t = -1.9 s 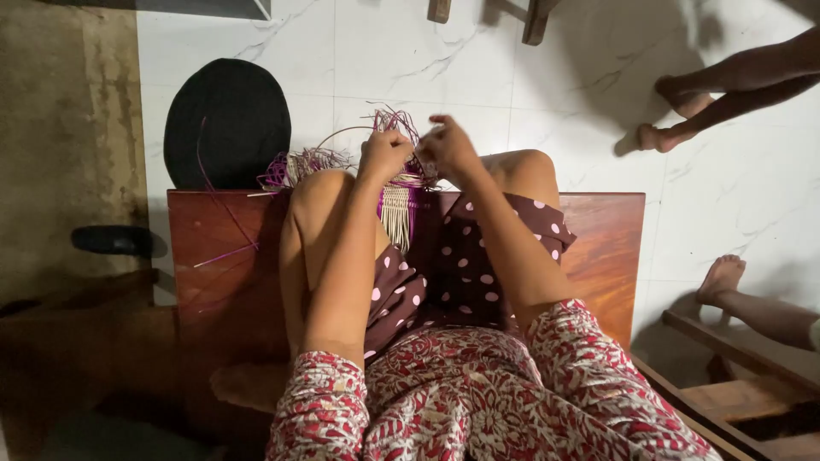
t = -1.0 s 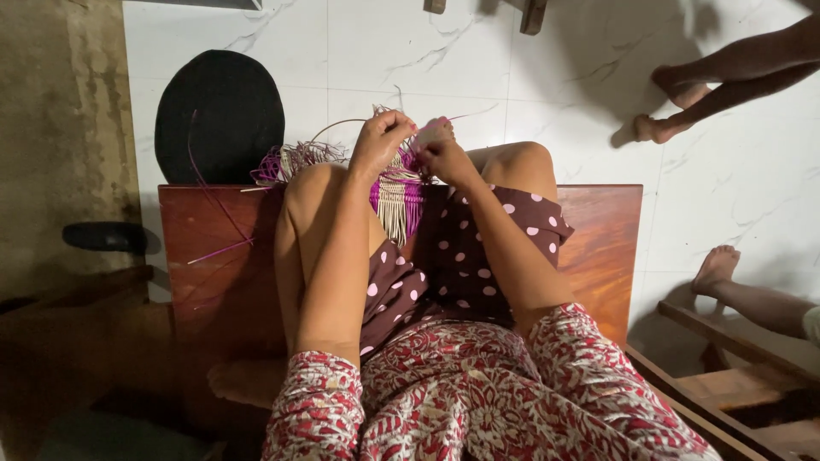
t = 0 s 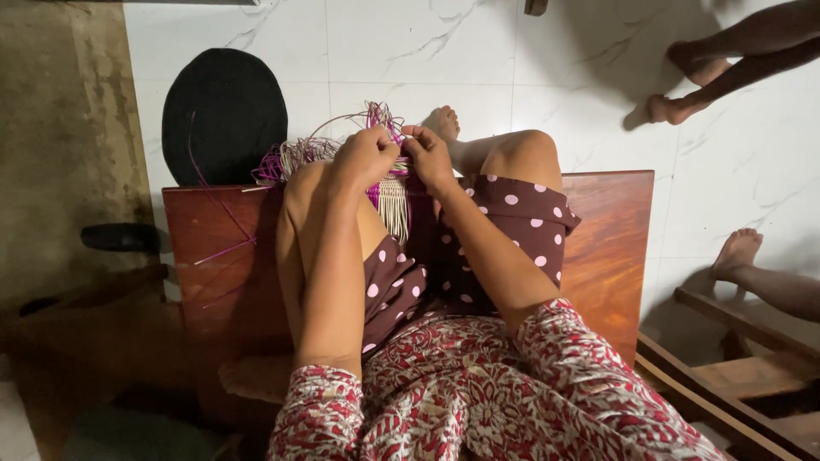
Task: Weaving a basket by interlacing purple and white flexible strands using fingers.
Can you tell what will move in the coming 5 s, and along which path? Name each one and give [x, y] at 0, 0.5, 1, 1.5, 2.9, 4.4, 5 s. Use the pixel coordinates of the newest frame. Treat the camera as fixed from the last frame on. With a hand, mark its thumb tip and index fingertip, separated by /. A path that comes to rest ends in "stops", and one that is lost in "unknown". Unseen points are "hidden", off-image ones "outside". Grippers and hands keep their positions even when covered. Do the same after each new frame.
left hand: [394, 149]/[392, 153] [390, 154]/[380, 154] [396, 153]/[382, 155] [394, 155]/[380, 156] [386, 156]/[387, 162] [287, 104]/[277, 85] [347, 154]/[344, 158]
right hand: [406, 140]/[403, 128] [393, 150]/[399, 134] [411, 146]/[407, 135] [410, 147]/[406, 137] [402, 145]/[406, 138] [369, 157]/[377, 154] [358, 163]/[361, 163]

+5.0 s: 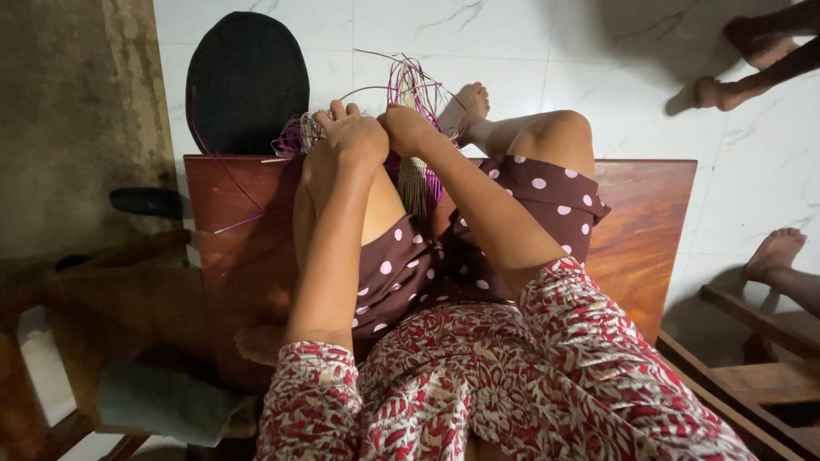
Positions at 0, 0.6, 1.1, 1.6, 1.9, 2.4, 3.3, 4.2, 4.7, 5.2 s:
left hand: [369, 129]/[366, 133] [375, 151]/[377, 141] [340, 102]/[334, 121] [385, 127]/[381, 134] [377, 128]/[378, 133] [381, 130]/[383, 135] [379, 114]/[376, 118] [379, 134]/[382, 132] [360, 137]/[348, 133] [289, 200]/[293, 211]
right hand: [380, 139]/[383, 138] [396, 131]/[401, 142] [433, 85]/[434, 96] [435, 106]/[433, 112] [438, 100]/[438, 104] [428, 112]/[433, 112] [433, 121]/[435, 116] [403, 172]/[402, 154] [397, 171]/[380, 149] [394, 168]/[379, 152]

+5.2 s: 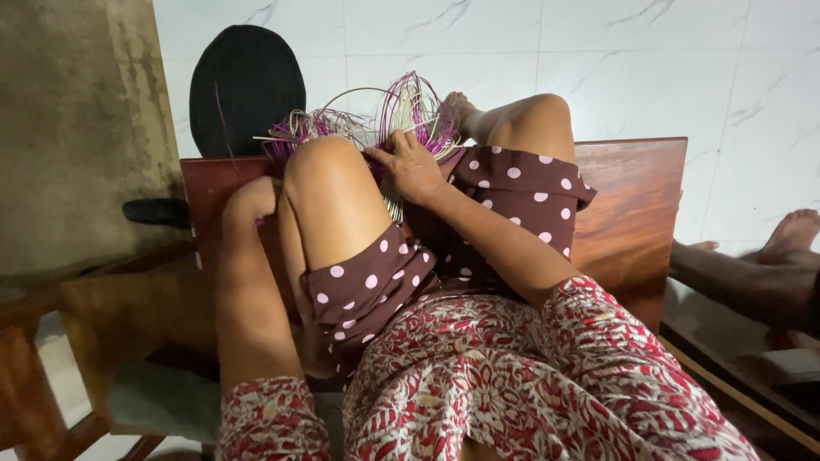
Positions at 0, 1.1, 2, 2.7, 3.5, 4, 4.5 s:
left hand: [282, 202]/[288, 212] [268, 131]/[268, 144] [370, 55]/[371, 61] [377, 124]/[375, 127] [367, 136]/[364, 127] stops
right hand: [384, 166]/[368, 151] [432, 132]/[438, 137] [432, 145]/[437, 143] [406, 139]/[411, 133] [412, 117]/[415, 120] stops

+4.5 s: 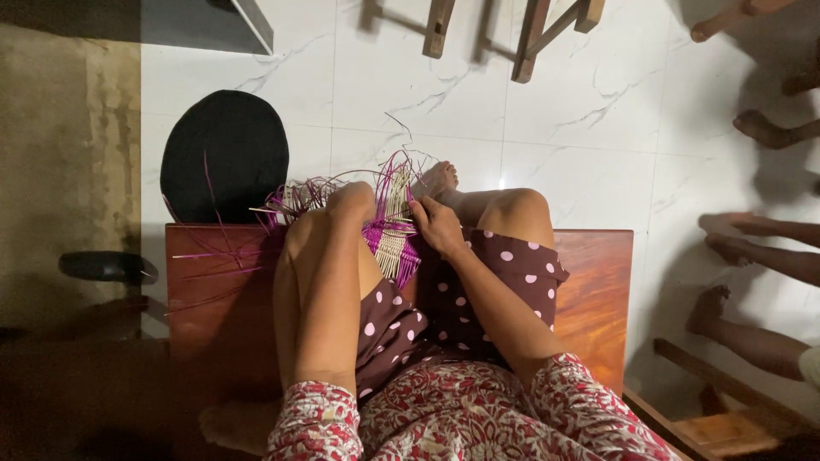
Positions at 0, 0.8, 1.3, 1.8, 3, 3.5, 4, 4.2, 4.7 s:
left hand: [368, 217]/[362, 207] [364, 211]/[363, 208] [364, 195]/[368, 202] [367, 217]/[366, 210] [360, 216]/[361, 208] [367, 222]/[363, 207] [366, 213]/[363, 204] [364, 212]/[362, 205] [366, 220]/[364, 207]
right hand: [410, 201]/[410, 206] [411, 202]/[411, 207] [368, 211]/[370, 199] [375, 216]/[374, 222] [369, 197]/[371, 206] [368, 205]/[379, 206] [363, 235]/[371, 232] [372, 231]/[379, 215] [377, 212]/[383, 217]

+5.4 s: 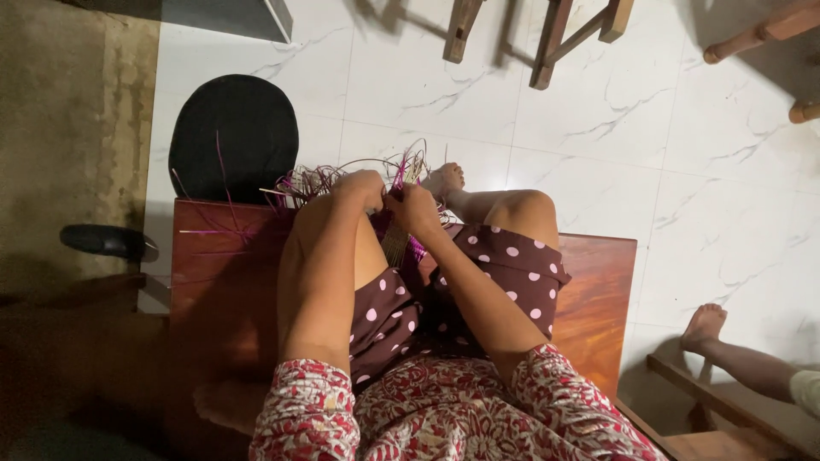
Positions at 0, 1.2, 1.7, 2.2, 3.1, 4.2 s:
right hand: [381, 201]/[394, 204] [387, 206]/[394, 211] [384, 191]/[395, 195] [388, 197]/[398, 203] [390, 215]/[399, 217] [389, 202]/[402, 205]

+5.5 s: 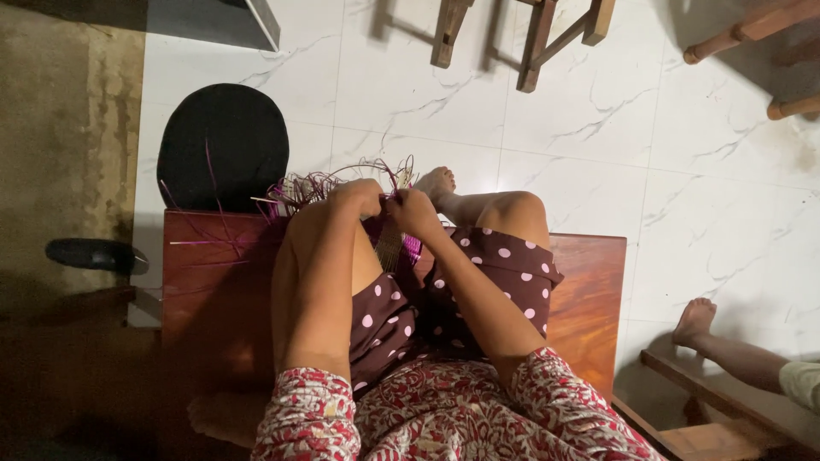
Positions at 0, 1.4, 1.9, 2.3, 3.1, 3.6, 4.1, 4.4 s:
right hand: [386, 205]/[393, 210] [386, 223]/[396, 219] [383, 204]/[392, 206] [400, 200]/[406, 192] [395, 225]/[405, 222] [392, 204]/[407, 208] [387, 222]/[403, 221] [384, 216]/[403, 225]

